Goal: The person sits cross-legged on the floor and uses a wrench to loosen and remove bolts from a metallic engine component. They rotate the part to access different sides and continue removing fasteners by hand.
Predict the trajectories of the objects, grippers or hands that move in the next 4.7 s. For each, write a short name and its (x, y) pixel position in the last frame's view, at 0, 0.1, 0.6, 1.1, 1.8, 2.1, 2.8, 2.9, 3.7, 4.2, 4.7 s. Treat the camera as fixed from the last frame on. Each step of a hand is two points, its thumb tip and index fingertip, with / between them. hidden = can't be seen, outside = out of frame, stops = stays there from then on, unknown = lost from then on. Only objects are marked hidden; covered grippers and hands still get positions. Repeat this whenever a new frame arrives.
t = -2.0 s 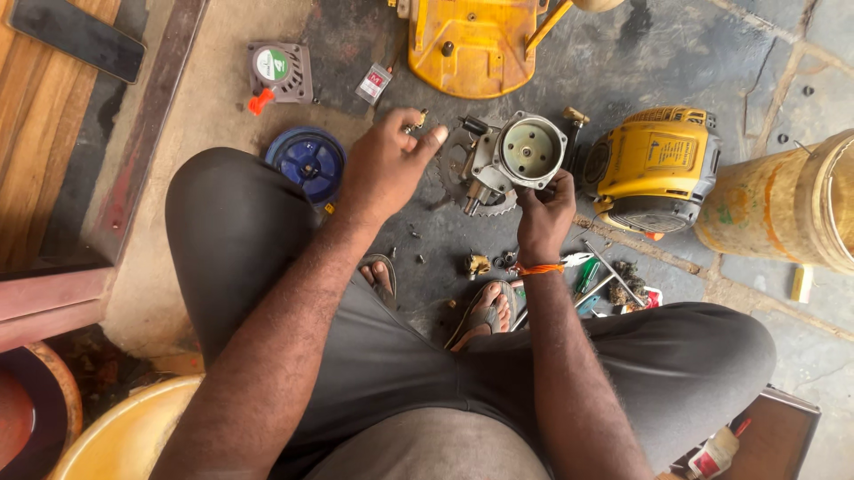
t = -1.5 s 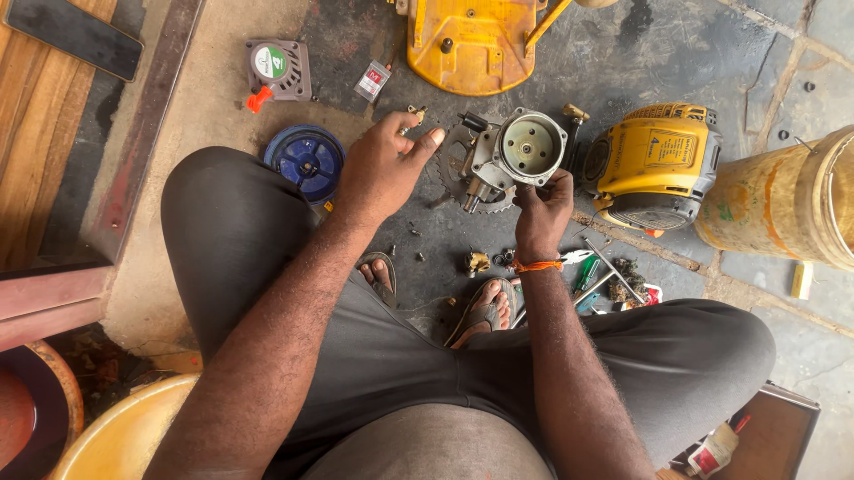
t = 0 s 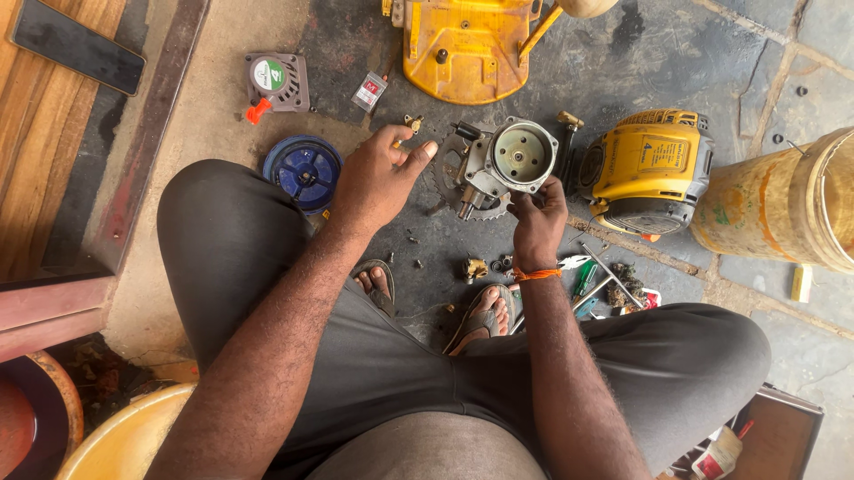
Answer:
left hand: (432, 148)/(407, 134) (434, 149)/(407, 135) (437, 155)/(412, 140) (440, 157)/(414, 142) (442, 163)/(416, 148) (443, 165)/(417, 149) (425, 198)/(409, 200) (408, 219)/(401, 222) (398, 243)/(389, 238) (422, 235)/(416, 239) (431, 270)/(425, 257)
right hand: (514, 185)/(527, 179) (516, 185)/(528, 180) (516, 188)/(530, 180) (519, 189)/(530, 181) (515, 187)/(530, 182) (516, 185)/(528, 181) (514, 184)/(525, 180) (514, 186)/(524, 182) (537, 201)/(546, 190) (567, 208)/(562, 208) (535, 211)/(539, 212)

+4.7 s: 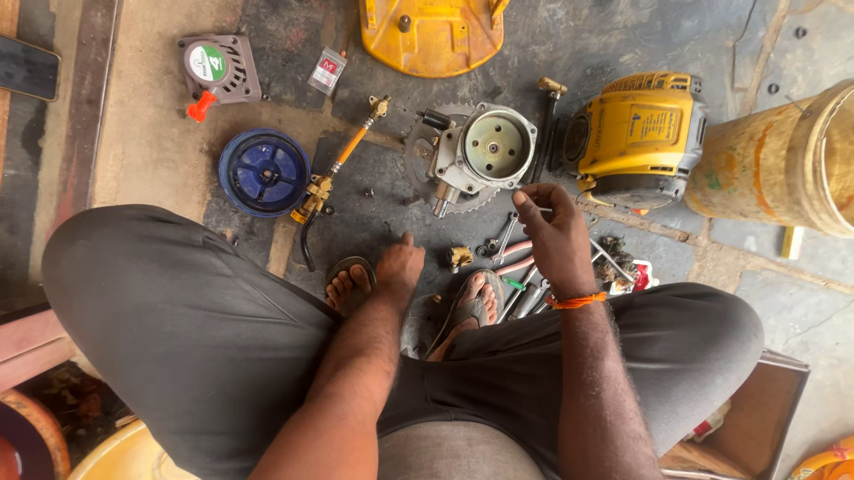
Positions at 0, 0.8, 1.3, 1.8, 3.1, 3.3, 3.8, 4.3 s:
small steel bolt: hidden (431, 253) (467, 260) (461, 250) (479, 190) (478, 189) hidden hidden
left hand: (416, 254)/(409, 241) (435, 246)/(431, 241) (466, 241)/(464, 237) (455, 217)/(474, 223) (442, 165)/(437, 152) (450, 160)/(446, 149) (452, 171)/(446, 157) (463, 165)/(442, 156)
right hand: (517, 197)/(522, 195) (505, 207)/(512, 203) (486, 244)/(470, 226) (470, 244)/(468, 220) (483, 183)/(491, 179) (479, 185)/(489, 186) (474, 187)/(489, 180) (476, 177)/(490, 181)

